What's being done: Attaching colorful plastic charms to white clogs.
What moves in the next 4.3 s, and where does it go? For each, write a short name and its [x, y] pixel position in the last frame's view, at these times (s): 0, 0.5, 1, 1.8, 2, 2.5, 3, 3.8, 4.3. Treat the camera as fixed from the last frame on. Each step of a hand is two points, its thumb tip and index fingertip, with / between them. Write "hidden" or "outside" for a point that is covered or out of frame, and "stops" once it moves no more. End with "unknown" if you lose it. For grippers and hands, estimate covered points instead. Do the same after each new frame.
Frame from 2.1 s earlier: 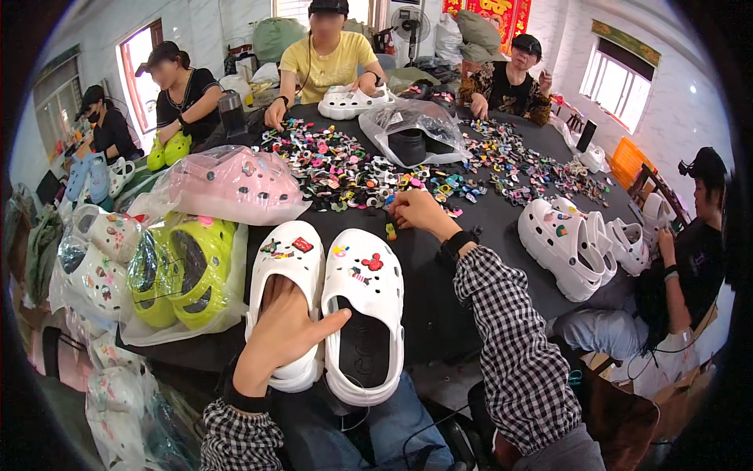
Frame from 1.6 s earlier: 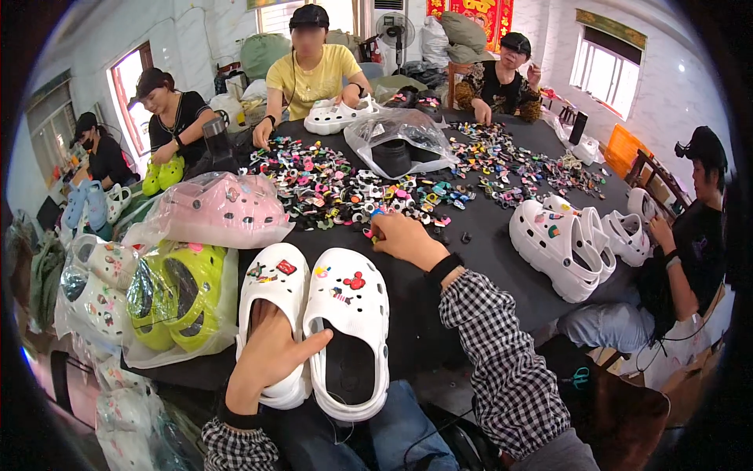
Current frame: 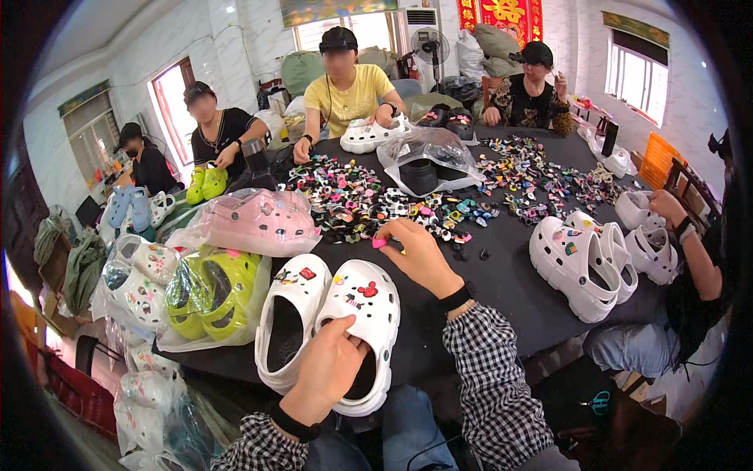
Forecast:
white clog with red Mickey charm: [358, 332] [363, 333] [362, 330] [359, 332] [361, 332] [368, 332] [372, 331] stops
teal and orange charm: hidden hidden hidden [482, 245] [471, 244] [412, 299] [384, 330] [388, 333] [379, 338]
pink charm: [379, 243] [388, 245] [462, 239] stops
left hand: [351, 319]/[359, 301] [347, 321]/[357, 307] [348, 330]/[358, 316] [352, 323]/[355, 298] [356, 328]/[358, 303] [372, 347]/[378, 331] [376, 351]/[376, 330] [383, 361]/[375, 336] [380, 359]/[374, 333]
right hand: [388, 247]/[387, 237] [396, 249]/[392, 240] [464, 206]/[458, 202] [485, 239]/[481, 243] [475, 238]/[470, 244] [415, 301]/[408, 294] [388, 334]/[389, 320] [389, 339]/[386, 323] [384, 340]/[388, 327]

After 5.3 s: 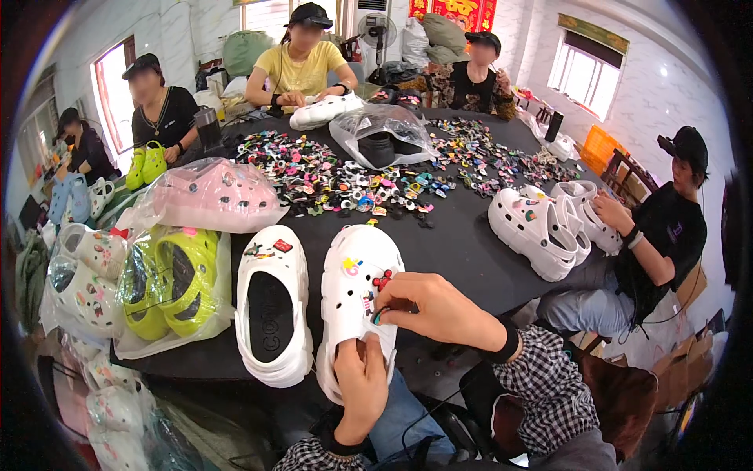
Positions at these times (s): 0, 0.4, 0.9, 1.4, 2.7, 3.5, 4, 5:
teal and orange charm: [376, 318] [372, 318] [377, 316] [383, 316] [376, 323] [365, 322] [365, 307] [370, 277]
left hand: [373, 334]/[364, 323] [379, 336]/[371, 326] [382, 336]/[380, 335] [387, 338]/[388, 340] [376, 344]/[367, 331] [372, 353]/[356, 332] [375, 368]/[343, 316] [266, 285]/[274, 271]
right hand: [387, 319]/[384, 305] [386, 321]/[388, 307] [390, 319]/[395, 270] [387, 320]/[403, 241] [378, 327]/[392, 234] [369, 328]/[381, 238] [365, 308]/[380, 256] [377, 278]/[380, 253]

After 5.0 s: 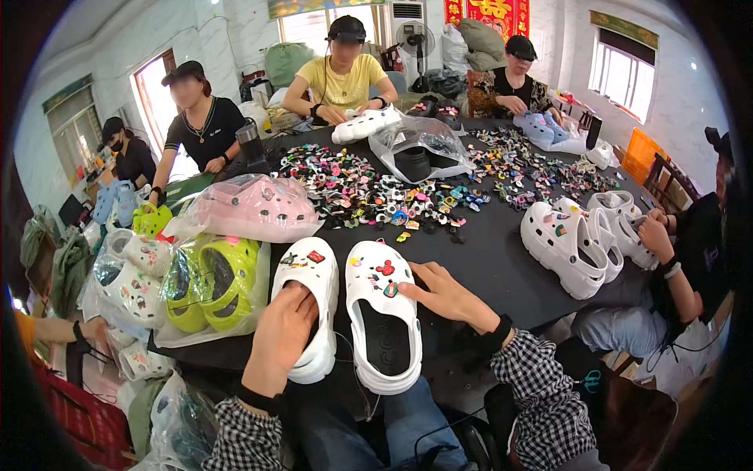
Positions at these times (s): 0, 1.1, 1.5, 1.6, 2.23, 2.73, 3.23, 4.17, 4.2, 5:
pink charm: [459, 221] [459, 221] [459, 221] [454, 219] [420, 203] [408, 214] [423, 222] [440, 237] [440, 237] [377, 240]
left hand: [296, 291]/[305, 279] [279, 316]/[302, 303] [267, 321]/[290, 306] [268, 320]/[292, 305] [276, 316]/[305, 302] [270, 323]/[296, 308] [273, 324]/[299, 309] [268, 327]/[293, 310] stops
right hand: [401, 289]/[409, 265] [405, 293]/[409, 272] [426, 251]/[423, 246] [436, 223]/[430, 218] [426, 209]/[423, 205] [429, 199]/[417, 207] [431, 221]/[428, 219] [443, 238]/[444, 233] [443, 239]/[444, 234] [428, 224]/[422, 221]

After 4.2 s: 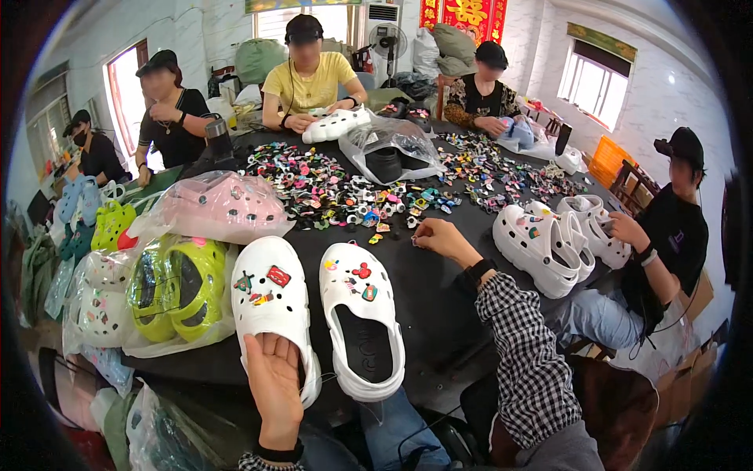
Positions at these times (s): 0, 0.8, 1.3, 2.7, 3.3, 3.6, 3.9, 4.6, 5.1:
pink charm: [415, 239] [352, 242] [352, 242] [352, 242] [352, 242] [352, 242] [352, 242] hidden hidden
right hand: [416, 241]/[417, 236] [401, 225]/[395, 222] [393, 232]/[393, 228] [363, 218]/[356, 215] [369, 218]/[368, 212] [387, 219]/[387, 214] [382, 220]/[377, 218] [365, 215]/[368, 212] [364, 210]/[367, 210]

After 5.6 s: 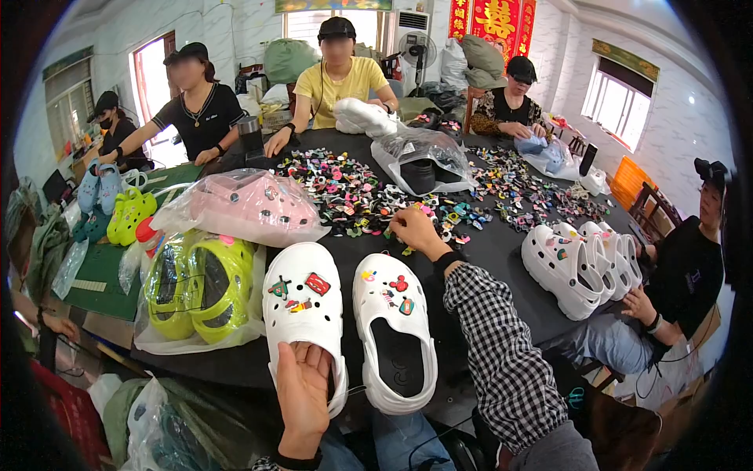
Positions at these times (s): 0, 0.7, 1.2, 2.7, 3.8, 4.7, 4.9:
white clog with red rectangular charm: [305, 326] [306, 326] [306, 326] [288, 327] [293, 350] [289, 350] [287, 352]
green charm: hidden hidden [360, 227] [351, 299] [316, 339] [326, 348] [322, 353]
right hand: [393, 224]/[395, 225] [367, 233]/[355, 230] [368, 228]/[357, 219] [361, 302]/[351, 286] [327, 338]/[320, 331] [335, 348]/[334, 336] [332, 353]/[332, 342]

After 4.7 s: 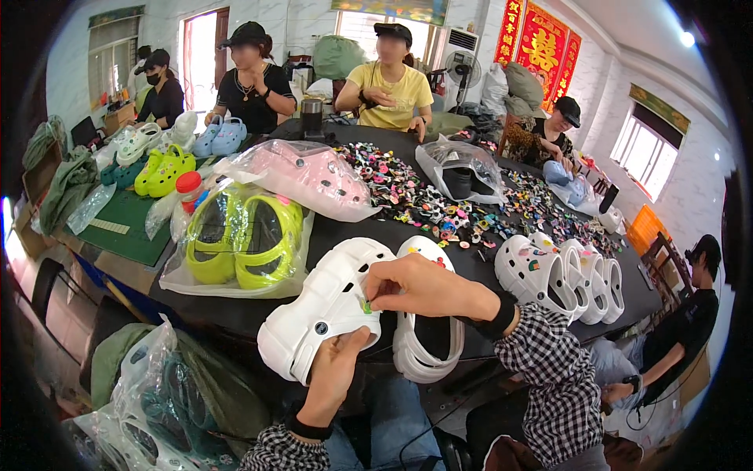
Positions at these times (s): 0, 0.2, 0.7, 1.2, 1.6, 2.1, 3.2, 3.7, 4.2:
white clog with red rectangular charm: [326, 309] [323, 309] [324, 310] [318, 316] [319, 314] [320, 322] [320, 326] [324, 326] [322, 332]
green charm: [368, 306] [364, 310] [354, 310] [347, 313] [347, 313] [356, 323] [359, 327] [362, 333] [365, 340]
left hand: [365, 330]/[366, 315] [365, 332]/[365, 318] [354, 330]/[358, 320] [341, 333]/[342, 324] [343, 332]/[346, 327] [346, 346]/[344, 337] [356, 349]/[353, 333] [363, 347]/[360, 333] [373, 347]/[369, 330]
right hand: [377, 306]/[377, 296] [374, 311]/[374, 301] [367, 306]/[334, 247] [358, 311]/[333, 254] [360, 308]/[335, 252] [362, 317]/[339, 260] [370, 322]/[344, 261] [367, 317]/[346, 261] [378, 333]/[344, 267]

